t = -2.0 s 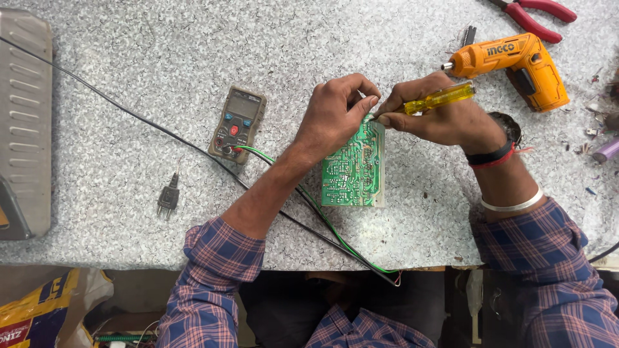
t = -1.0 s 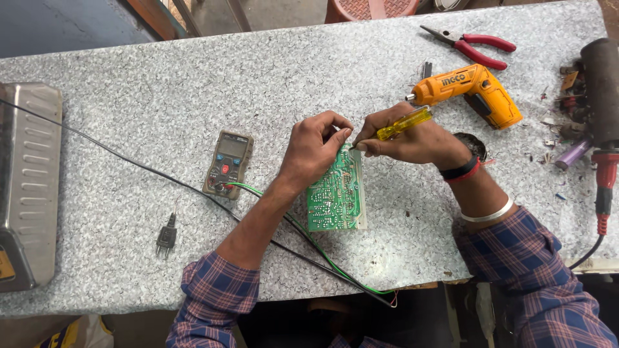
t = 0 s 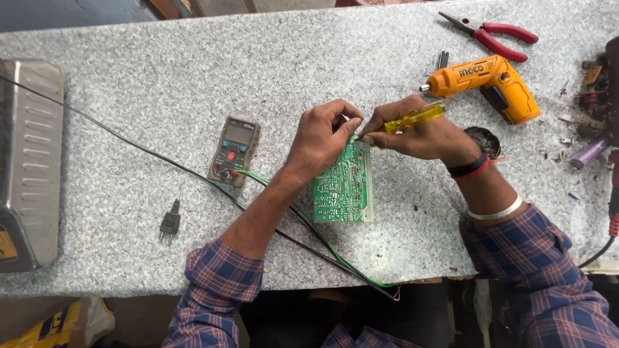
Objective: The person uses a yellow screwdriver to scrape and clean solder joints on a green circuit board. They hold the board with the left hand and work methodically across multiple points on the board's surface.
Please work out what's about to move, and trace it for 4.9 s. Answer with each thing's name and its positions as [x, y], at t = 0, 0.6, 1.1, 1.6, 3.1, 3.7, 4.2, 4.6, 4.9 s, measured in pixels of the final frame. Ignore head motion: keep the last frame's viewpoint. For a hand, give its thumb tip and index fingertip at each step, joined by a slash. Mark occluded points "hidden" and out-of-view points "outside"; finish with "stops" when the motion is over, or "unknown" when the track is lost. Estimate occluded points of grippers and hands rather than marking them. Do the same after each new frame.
green circuit board: [342, 180] [344, 178] [347, 169] [348, 169] [346, 148] [347, 140] [336, 130] stops
yellow screwdriver: [405, 122] [410, 115] [414, 99] [408, 109] [410, 106] [426, 95] [422, 104] [413, 110] [410, 113]
left hand: [358, 121]/[358, 118] [359, 116]/[359, 113] [355, 112]/[355, 100] [353, 122]/[359, 103] [349, 113]/[352, 101] [346, 102]/[347, 98] [335, 95]/[325, 87] [343, 99]/[324, 87] [342, 98]/[323, 87]
right hand: [368, 143]/[368, 138] [369, 134]/[372, 133] [377, 97]/[369, 99] [368, 121]/[368, 121] [371, 115]/[366, 109] [437, 62]/[370, 97] [388, 103]/[382, 109] [382, 114]/[371, 117] [380, 120]/[368, 120]

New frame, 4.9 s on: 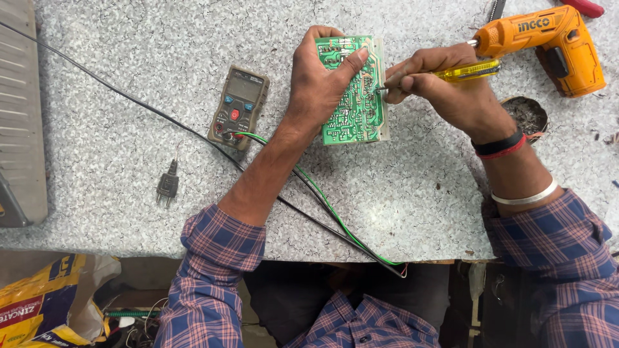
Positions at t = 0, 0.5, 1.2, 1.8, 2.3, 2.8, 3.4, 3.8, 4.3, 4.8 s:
yellow screwdriver: [443, 75] [444, 77] [440, 78] [442, 82] [441, 83] [439, 78] [440, 79] [443, 78] [442, 81] [445, 63]
right hand: [406, 82]/[392, 81] [404, 81]/[391, 80] [400, 78]/[389, 78] [404, 88]/[391, 85] [403, 89]/[390, 88] [404, 81]/[390, 82] [404, 85]/[390, 89] [405, 85]/[391, 88] [408, 96]/[394, 108] [430, 40]/[406, 77]

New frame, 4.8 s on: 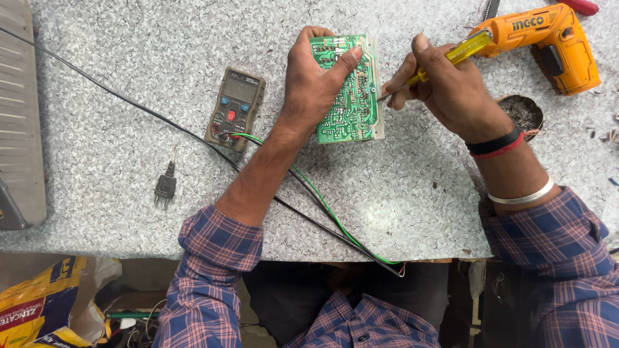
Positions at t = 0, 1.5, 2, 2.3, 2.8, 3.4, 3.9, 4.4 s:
green circuit board: [347, 90] [359, 108] [367, 109] stops
yellow screwdriver: [441, 62] [438, 66] [433, 61] [420, 59] stops
left hand: [358, 50]/[336, 39] [379, 73]/[359, 59] [387, 72]/[363, 59] stops
right hand: [425, 39]/[402, 77] [452, 28]/[434, 36] [449, 18]/[439, 24] [416, 24]/[419, 16] [406, 30]/[408, 15] [407, 29]/[406, 23] [412, 25]/[411, 21] [407, 26]/[412, 24]

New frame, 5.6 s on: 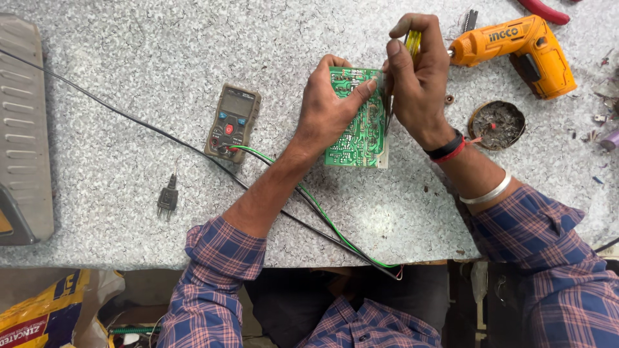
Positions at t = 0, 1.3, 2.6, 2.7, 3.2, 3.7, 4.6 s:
green circuit board: [358, 118] [357, 117] [358, 117] [358, 117] [357, 117] [345, 103] [362, 125]
yellow screwdriver: [403, 73] [404, 73] [408, 72] [408, 74] [413, 75] [405, 92] [422, 74]
left hand: [375, 84]/[352, 72] [374, 83]/[349, 70] [375, 82]/[350, 70] [372, 83]/[350, 72] [373, 83]/[351, 71] [353, 66]/[330, 58] [379, 90]/[358, 80]
right hand: [393, 40]/[399, 39] [393, 41]/[399, 37] [400, 41]/[405, 39] [400, 41]/[406, 39] [404, 36]/[405, 32] [371, 98]/[380, 72] [436, 26]/[426, 42]

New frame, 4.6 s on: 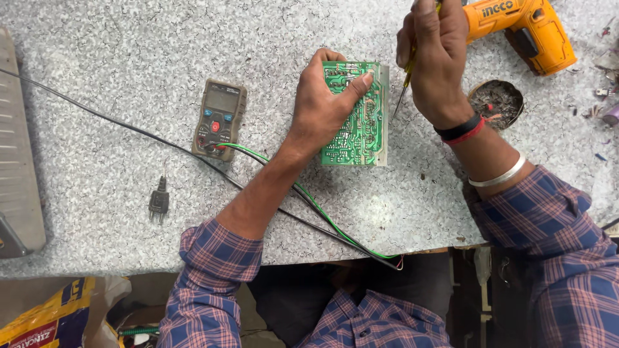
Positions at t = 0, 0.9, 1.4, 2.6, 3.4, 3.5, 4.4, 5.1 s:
yellow screwdriver: [414, 56] [406, 45] [407, 47] [408, 47] [407, 47] [409, 43] [406, 46] [399, 60]
right hand: [426, 4]/[417, 22] [397, 0]/[391, 26] [404, 4]/[396, 35] [402, 8]/[401, 12] [399, 11]/[399, 11] [404, 4]/outside [397, 9]/[396, 13] [391, 19]/[392, 23]

